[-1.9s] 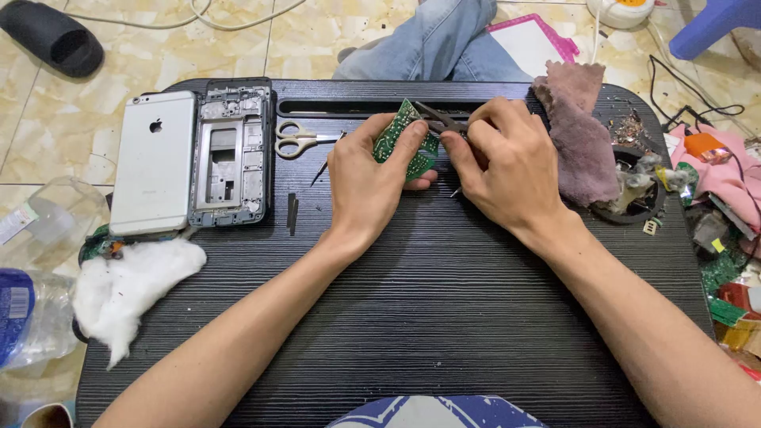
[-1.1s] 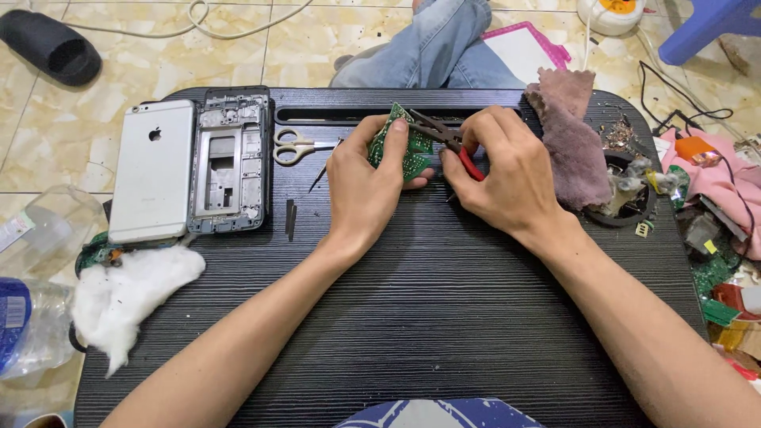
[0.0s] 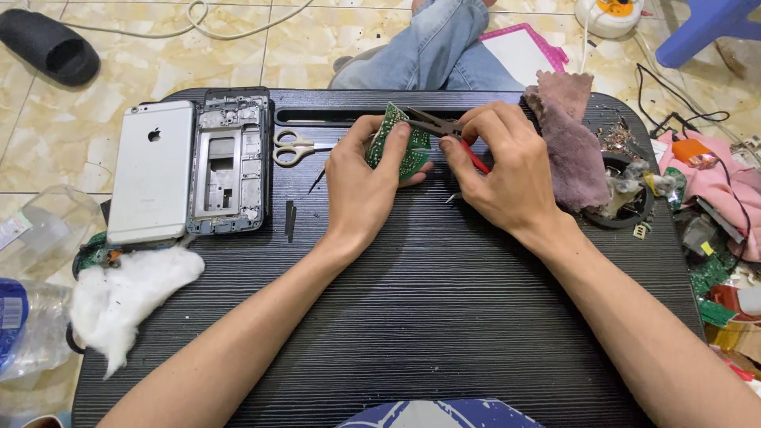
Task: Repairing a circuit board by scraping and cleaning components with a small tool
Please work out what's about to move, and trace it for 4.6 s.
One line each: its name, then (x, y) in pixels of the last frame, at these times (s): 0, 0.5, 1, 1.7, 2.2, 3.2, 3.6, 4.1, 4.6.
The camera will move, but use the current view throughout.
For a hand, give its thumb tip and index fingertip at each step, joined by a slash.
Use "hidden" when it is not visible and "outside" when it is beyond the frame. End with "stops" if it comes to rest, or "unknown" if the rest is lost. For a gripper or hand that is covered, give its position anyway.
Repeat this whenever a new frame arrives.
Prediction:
left hand: (399, 124)/(406, 126) (385, 122)/(404, 121) (392, 126)/(400, 119) (404, 130)/(406, 123) (413, 127)/(418, 131) (420, 129)/(425, 131) (419, 131)/(424, 133) stops

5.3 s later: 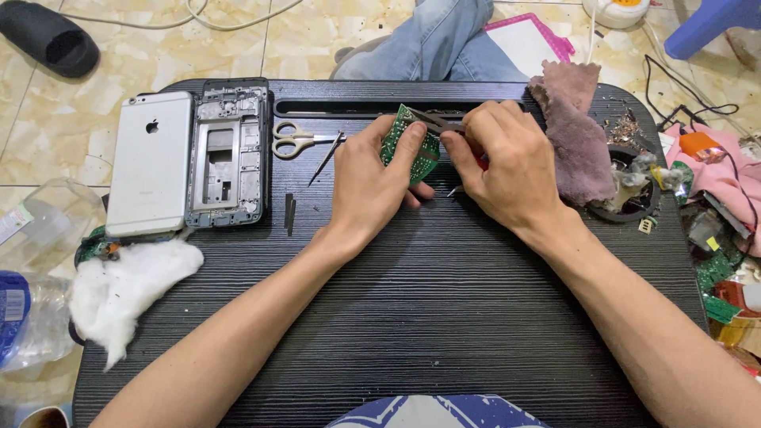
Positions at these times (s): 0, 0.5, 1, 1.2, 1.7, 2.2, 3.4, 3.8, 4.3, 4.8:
left hand: (422, 124)/(427, 127) (417, 127)/(424, 135) (415, 125)/(421, 131) (415, 128)/(417, 131) (418, 122)/(423, 131) (417, 124)/(421, 138) (404, 132)/(384, 96) (417, 129)/(391, 91) (412, 124)/(394, 105) (420, 121)/(400, 107)

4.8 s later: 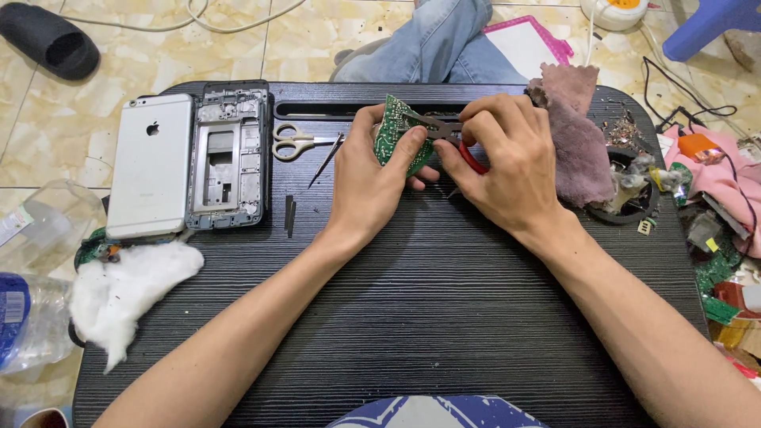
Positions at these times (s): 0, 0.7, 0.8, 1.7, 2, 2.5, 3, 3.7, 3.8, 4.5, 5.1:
left hand: (420, 123)/(399, 109) (417, 130)/(402, 115) (416, 131)/(401, 116) (418, 131)/(406, 116) (419, 131)/(406, 116) (419, 130)/(411, 119) (419, 130)/(413, 122) (421, 130)/(414, 124) (422, 130)/(413, 123) (419, 131)/(413, 117) (416, 135)/(414, 127)

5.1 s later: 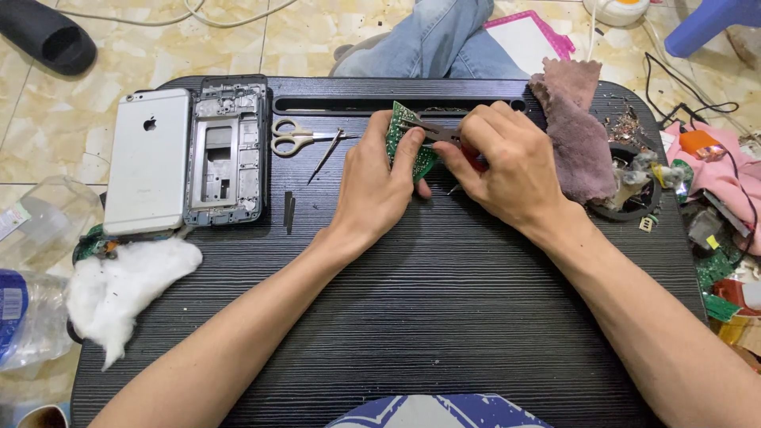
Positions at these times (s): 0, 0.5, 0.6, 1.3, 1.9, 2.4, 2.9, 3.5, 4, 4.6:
green circuit board: (409, 141) (410, 141) (409, 140) (399, 131) (406, 136) (404, 135) (402, 134) (401, 137) (399, 134) (393, 131)
red-handled needle-nose pliers: (448, 137) (449, 137) (449, 137) (445, 131) (445, 129) (442, 127) (444, 127) (444, 135) (456, 121) (451, 126)
left hand: (417, 130)/(415, 122) (416, 130)/(417, 123) (416, 130)/(416, 121) (410, 121)/(400, 107) (407, 122)/(401, 100) (406, 122)/(403, 96) (400, 123)/(397, 101) (400, 120)/(398, 99) (394, 105)/(405, 117) (384, 110)/(397, 112)
right hand: (438, 140)/(471, 153) (441, 143)/(475, 155) (441, 144)/(475, 157) (446, 139)/(458, 124) (442, 135)/(448, 118) (441, 135)/(447, 119) (441, 134)/(446, 118) (439, 140)/(449, 130) (447, 126)/(463, 117) (445, 131)/(457, 121)

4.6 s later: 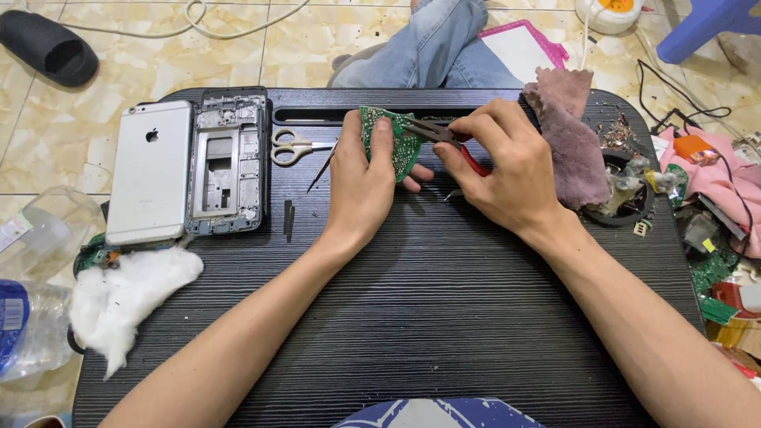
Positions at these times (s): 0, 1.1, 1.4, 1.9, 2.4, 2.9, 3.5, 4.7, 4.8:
left hand: (380, 121)/(393, 122) (385, 125)/(394, 118) (381, 118)/(394, 118) (377, 121)/(395, 119) (406, 129)/(390, 107) (400, 136)/(386, 107) (404, 136)/(397, 110) (414, 134)/(403, 111) (411, 132)/(402, 111)
right hand: (440, 140)/(452, 130) (445, 135)/(445, 121) (439, 138)/(446, 124) (440, 137)/(446, 125) (440, 142)/(444, 125) (443, 137)/(442, 121) (432, 149)/(441, 141) (435, 143)/(442, 130) (435, 144)/(442, 129)

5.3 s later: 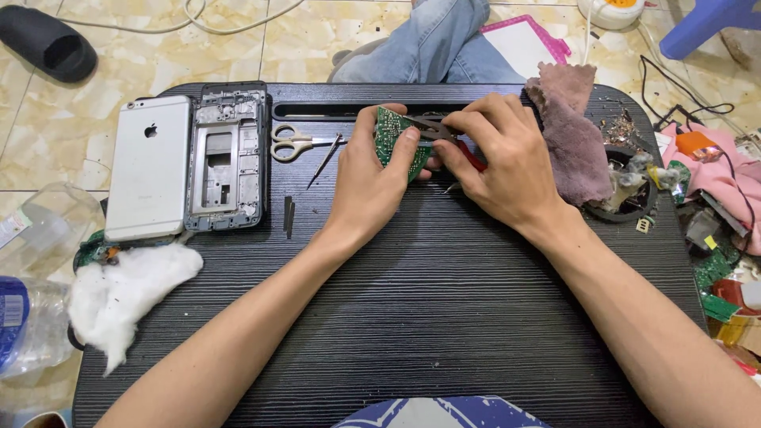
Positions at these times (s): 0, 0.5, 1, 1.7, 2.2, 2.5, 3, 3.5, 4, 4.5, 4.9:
left hand: (410, 129)/(407, 109) (407, 128)/(401, 106) (406, 128)/(401, 109) (398, 124)/(400, 105) (401, 123)/(399, 107) (403, 126)/(397, 106) (401, 125)/(393, 106) (413, 137)/(393, 101) (424, 139)/(404, 106) (424, 137)/(403, 106) (435, 158)/(394, 94)

